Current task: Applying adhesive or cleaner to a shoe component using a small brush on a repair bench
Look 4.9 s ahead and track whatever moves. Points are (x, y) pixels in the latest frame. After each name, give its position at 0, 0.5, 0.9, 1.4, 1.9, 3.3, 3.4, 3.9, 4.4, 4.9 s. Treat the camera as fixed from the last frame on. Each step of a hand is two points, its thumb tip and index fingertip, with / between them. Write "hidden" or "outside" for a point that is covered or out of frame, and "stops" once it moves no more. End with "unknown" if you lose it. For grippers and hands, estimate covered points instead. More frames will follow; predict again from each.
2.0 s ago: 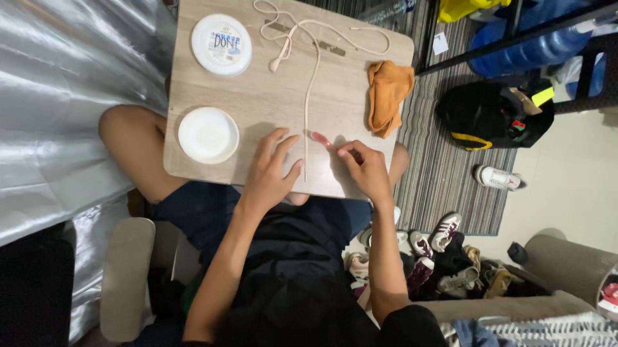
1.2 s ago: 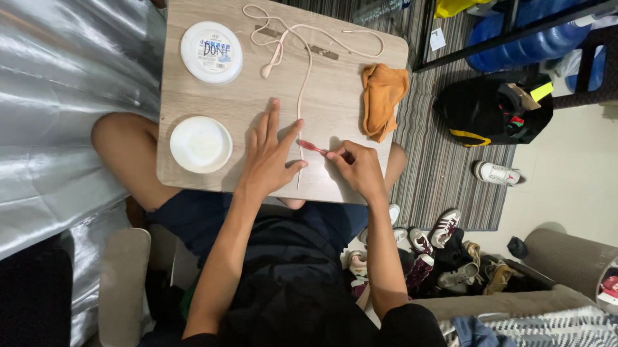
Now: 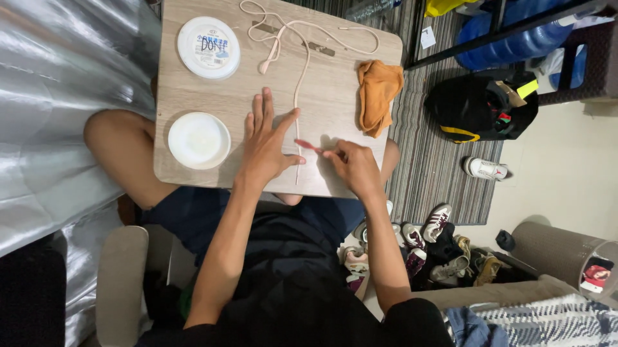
right hand: (326, 155)/(335, 159) (327, 154)/(335, 158) (326, 159)/(335, 164) (323, 161)/(334, 166) (321, 158)/(331, 165) (321, 153)/(331, 161) (321, 154)/(329, 162) (319, 146)/(328, 154) (318, 147)/(326, 156) (320, 169)/(326, 161)

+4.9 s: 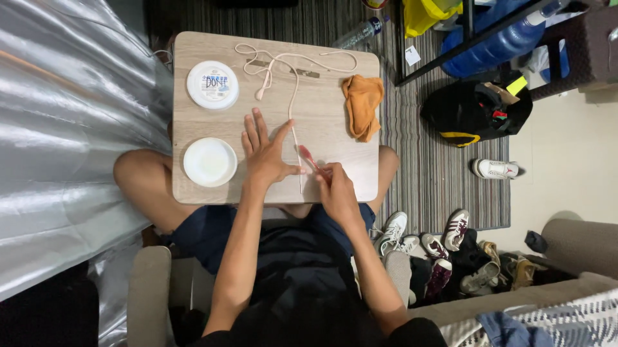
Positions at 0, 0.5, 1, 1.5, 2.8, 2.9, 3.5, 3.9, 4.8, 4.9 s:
red toothbrush: (317, 169) (311, 176) (307, 166) (306, 173) (308, 159) (308, 167) (307, 167) (315, 155) stops
right hand: (320, 177)/(324, 169) (318, 189)/(313, 173) (314, 182)/(307, 168) (315, 191)/(305, 172) (310, 174)/(309, 164) (313, 183)/(310, 173) (314, 184)/(310, 172) (324, 167)/(316, 157) (320, 161)/(331, 162) (318, 158)/(329, 158)

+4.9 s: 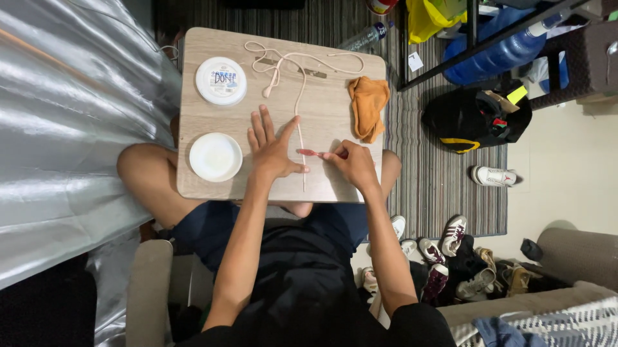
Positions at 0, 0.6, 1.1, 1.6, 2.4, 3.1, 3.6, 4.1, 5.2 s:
red toothbrush: (323, 155) (327, 153) (328, 153) (326, 148) (325, 152) (321, 143) stops

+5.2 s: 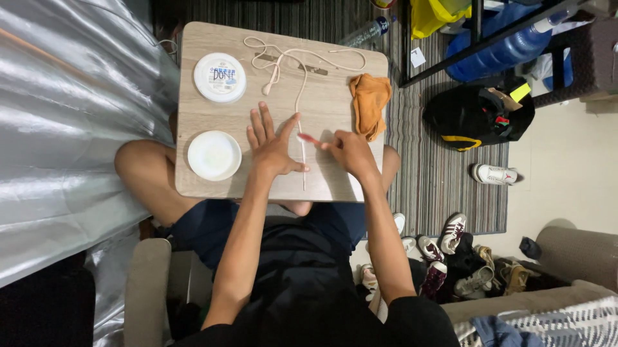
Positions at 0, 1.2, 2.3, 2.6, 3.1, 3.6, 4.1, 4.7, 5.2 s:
red toothbrush: (322, 146) (323, 145) (312, 148) (310, 159) (310, 159) (311, 156) (312, 153) (326, 138) (323, 134)
right hand: (326, 148)/(334, 153) (325, 147)/(335, 151) (312, 152)/(322, 161) (310, 162)/(321, 172) (310, 163)/(321, 173) (309, 159)/(320, 169) (310, 155)/(321, 165) (324, 137)/(336, 144) (322, 134)/(335, 137)

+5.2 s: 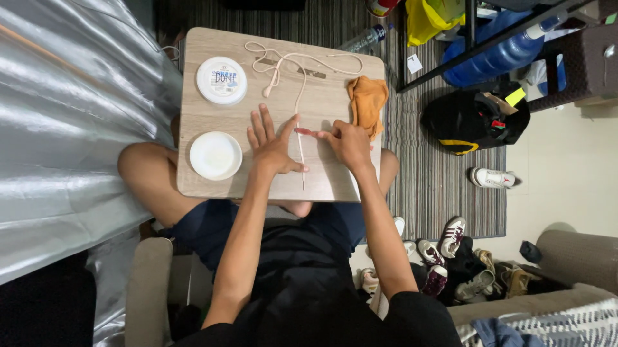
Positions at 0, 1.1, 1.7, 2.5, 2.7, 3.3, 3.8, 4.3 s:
red toothbrush: (322, 135) (324, 147) (323, 136) (324, 148) (320, 142) (320, 151) (322, 141) (321, 138)
right hand: (320, 135)/(333, 139) (321, 149)/(334, 150) (322, 136)/(335, 139) (322, 150)/(335, 151) (319, 143)/(332, 146) (317, 152)/(328, 154) (319, 139)/(331, 145) (319, 137)/(332, 144)

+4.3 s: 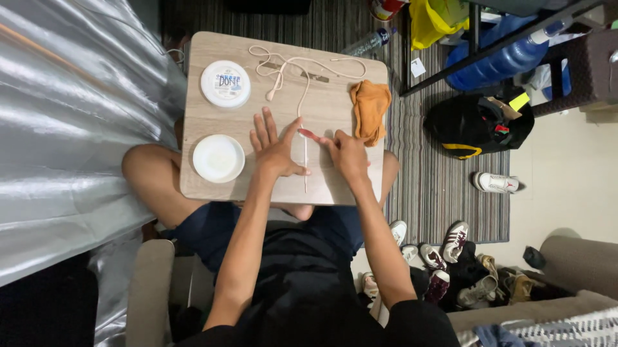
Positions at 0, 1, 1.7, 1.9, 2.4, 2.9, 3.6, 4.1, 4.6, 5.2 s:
red toothbrush: (323, 142) (316, 175) (330, 170) (326, 170) (329, 171) (331, 161) (336, 149) (334, 144) (333, 156) (333, 157)
right hand: (322, 140)/(335, 148) (319, 189)/(319, 174) (330, 191)/(334, 172) (324, 189)/(329, 168) (332, 181)/(332, 168) (332, 167)/(329, 163) (328, 146)/(337, 152) (325, 143)/(334, 146) (324, 156)/(334, 157) (324, 157)/(336, 158)

